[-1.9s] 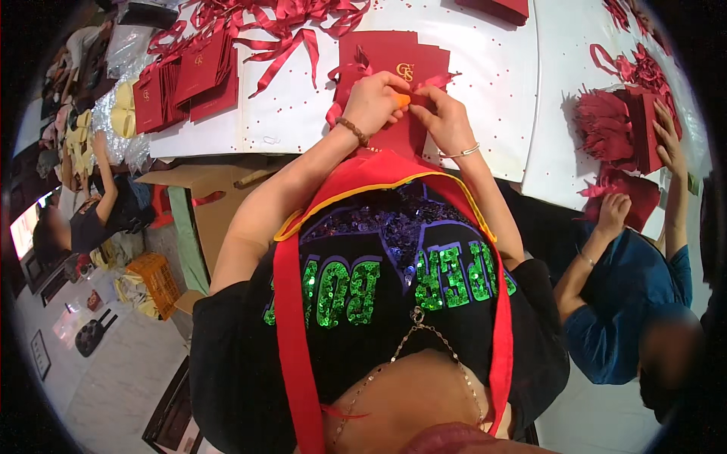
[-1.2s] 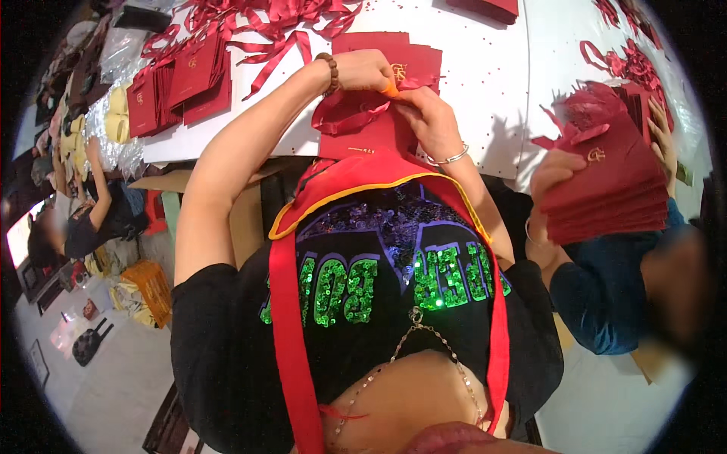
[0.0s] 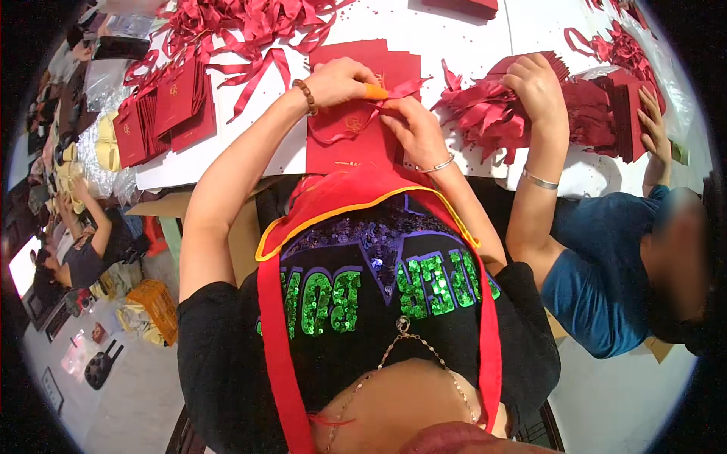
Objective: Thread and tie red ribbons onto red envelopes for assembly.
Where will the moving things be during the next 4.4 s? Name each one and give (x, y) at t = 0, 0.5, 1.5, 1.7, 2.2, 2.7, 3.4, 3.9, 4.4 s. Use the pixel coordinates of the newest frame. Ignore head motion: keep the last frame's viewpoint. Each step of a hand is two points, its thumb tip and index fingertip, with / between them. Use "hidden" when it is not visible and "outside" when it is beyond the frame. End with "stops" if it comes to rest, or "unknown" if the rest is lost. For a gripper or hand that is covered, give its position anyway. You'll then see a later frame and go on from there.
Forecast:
red paper gift bag with gold logo: (351, 138) (353, 138) (348, 133) (355, 130) (295, 95) (166, 81) (177, 75) stops
red satin ribbon: (344, 128) (347, 130) (346, 91) (367, 85) (316, 43) hidden hidden hidden hidden
red satin ribbon: (257, 77) (257, 77) (257, 77) (257, 77) (257, 77) (257, 77) (256, 84) (254, 93) (242, 124)
left hand: (370, 90)/(375, 87) (370, 86)/(372, 91) (322, 91)/(319, 88) (335, 90)/(325, 85) (318, 145)/(312, 95) (171, 109)/(167, 84) (299, 83)/(309, 71) (289, 130)/(290, 124) (285, 124)/(288, 118)

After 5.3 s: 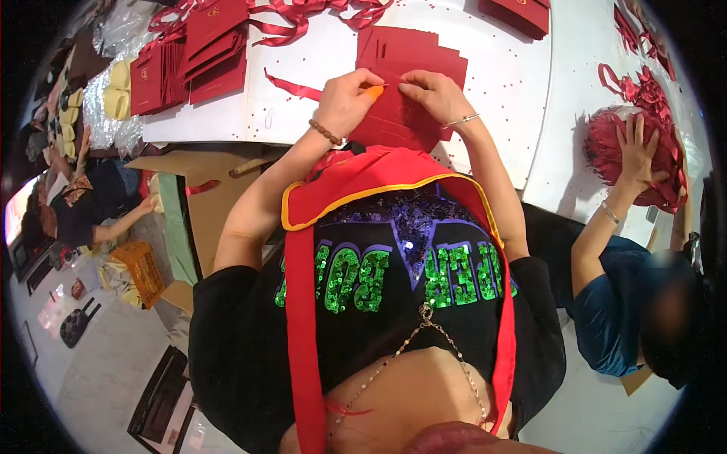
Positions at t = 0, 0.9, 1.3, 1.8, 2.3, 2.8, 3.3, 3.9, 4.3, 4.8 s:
red paper gift bag with gold logo: (398, 119) (395, 121) (395, 121) (390, 125) (383, 126) (384, 117) (387, 116) (387, 117) (396, 120) (396, 121)
red satin ribbon: (302, 90) (301, 91) (302, 90) (301, 89) (341, 114) (349, 118) (336, 100) (336, 82) (383, 65) (391, 62)
left hand: (376, 89)/(378, 83) (383, 88)/(380, 81) (382, 85)/(380, 83) (381, 92)/(382, 82) (369, 90)/(363, 89) (377, 56)/(373, 57) (306, 120)/(314, 87) (302, 70)/(318, 49) (387, 87)/(389, 81) (388, 77)/(394, 68)
right hand: (403, 87)/(403, 81) (401, 90)/(400, 79) (400, 92)/(398, 78) (397, 96)/(395, 85) (388, 107)/(390, 100) (389, 110)/(389, 98) (398, 87)/(402, 77) (396, 87)/(402, 79) (420, 107)/(425, 91) (424, 115)/(429, 98)

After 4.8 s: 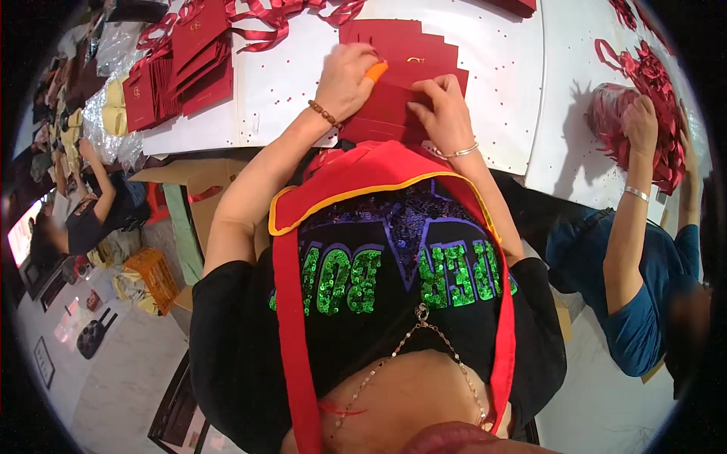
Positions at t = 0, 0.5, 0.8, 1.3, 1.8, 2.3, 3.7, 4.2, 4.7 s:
red paper gift bag with gold logo: (384, 113) (390, 113) (390, 115) (390, 115) (389, 115) (386, 117) (371, 126) (366, 119) (366, 117)
red satin ribbon: (370, 54) (367, 78) hidden hidden hidden hidden hidden (363, 128) (361, 129)
left hand: (373, 70)/(378, 60) (400, 103)/(411, 86) (396, 89)/(401, 88) (389, 86)/(390, 82) (400, 92)/(397, 88) (399, 98)/(400, 82) (394, 89)/(394, 83) (382, 61)/(382, 67) (377, 63)/(381, 65)
right hand: (414, 104)/(416, 87) (415, 93)/(420, 80) (412, 91)/(417, 78) (409, 92)/(416, 82) (409, 93)/(417, 82) (408, 100)/(413, 88) (401, 106)/(402, 97) stops

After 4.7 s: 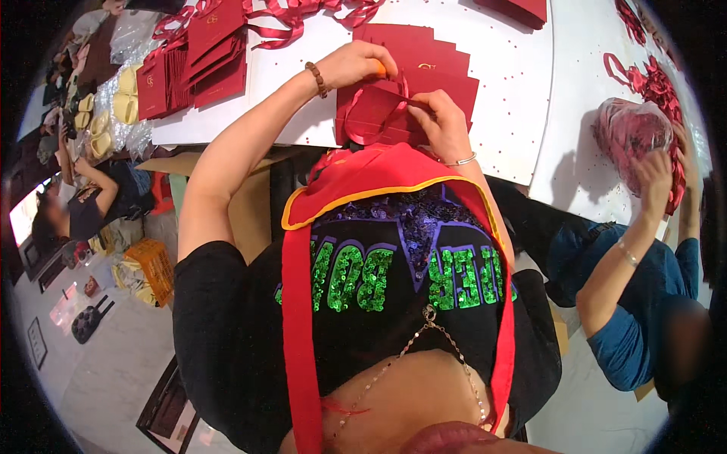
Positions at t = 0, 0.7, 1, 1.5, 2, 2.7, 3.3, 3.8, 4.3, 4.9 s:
red paper gift bag with gold logo: (375, 119) (379, 106) (418, 98) (410, 102) (396, 101) (397, 113) (399, 116) (399, 118) stops
red satin ribbon: (369, 131) (431, 39) (481, 43) (452, 59) (449, 62) (460, 69) (467, 74) (466, 76) (466, 76) (458, 76)
red satin ribbon: hidden hidden hidden (361, 14) (306, 44) (310, 72) (312, 88) (313, 88) (316, 87) (313, 79)
left hand: (388, 67)/(393, 69) (373, 37)/(391, 35) (393, 67)/(398, 56) (344, 30)/(338, 24) (267, 86)/(278, 75) (326, 69)/(330, 59) (387, 79)/(391, 77) (386, 77)/(387, 73) (391, 79)/(397, 62) (386, 84)/(386, 68)
right hand: (413, 110)/(414, 100) (436, 109)/(442, 96) (464, 74)/(460, 62) (439, 93)/(459, 69) (416, 92)/(419, 84) (401, 81)/(408, 64) (406, 91)/(408, 76) (402, 90)/(402, 71) (403, 91)/(400, 70) (401, 94)/(401, 76)

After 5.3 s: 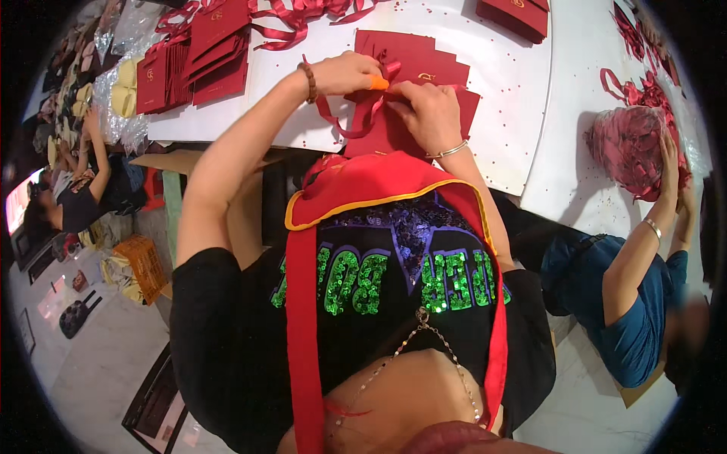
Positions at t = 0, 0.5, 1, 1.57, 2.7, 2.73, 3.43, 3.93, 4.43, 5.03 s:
red satin ribbon: hidden hidden hidden (457, 84) (448, 89) (447, 89) (447, 88) (443, 88) (445, 90) (438, 89)
red satin ribbon: (344, 128) (344, 126) (362, 103) (340, 100) (385, 64) (384, 64) (383, 68) (379, 69) (379, 90) (355, 134)
left hand: (378, 83)/(374, 88) (383, 83)/(388, 87) (387, 58)/(382, 65) (305, 67)/(294, 71) (416, 100)/(418, 92) (416, 100)/(417, 92) (414, 103)/(422, 87) (411, 101)/(415, 93) (417, 104)/(421, 92) (413, 101)/(408, 90)
right hand: (393, 102)/(394, 93) (394, 103)/(397, 94) (391, 104)/(393, 95) (397, 93)/(401, 83) (427, 110)/(435, 102) (427, 110)/(435, 101) (426, 108)/(429, 99) (423, 109)/(429, 100) (427, 112)/(433, 101) (422, 115)/(423, 103)

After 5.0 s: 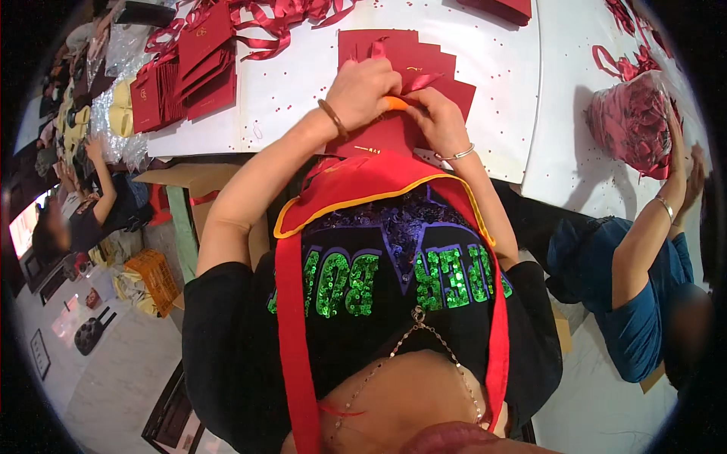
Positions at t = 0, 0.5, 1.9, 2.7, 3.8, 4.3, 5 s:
red paper gift bag with gold logo: (373, 129) (370, 128) (359, 122) (363, 114) (210, 28) (205, 24) (205, 77)
red satin ribbon: (423, 82) (421, 84) (399, 74) (396, 66) hidden hidden hidden
red satin ribbon: (344, 136) (363, 124) (355, 119) (368, 61) hidden hidden hidden
left hand: (399, 96)/(393, 86) (394, 99)/(392, 102) (388, 52)/(377, 56) (353, 64)/(356, 66) (217, 43)/(210, 24) (213, 40)/(204, 26) (227, 104)/(209, 79)
right hand: (409, 110)/(409, 97) (406, 112)/(405, 101) (384, 116)/(411, 69) (394, 84)/(409, 71) (391, 68)/(387, 59) (400, 84)/(396, 76) (415, 100)/(417, 87)

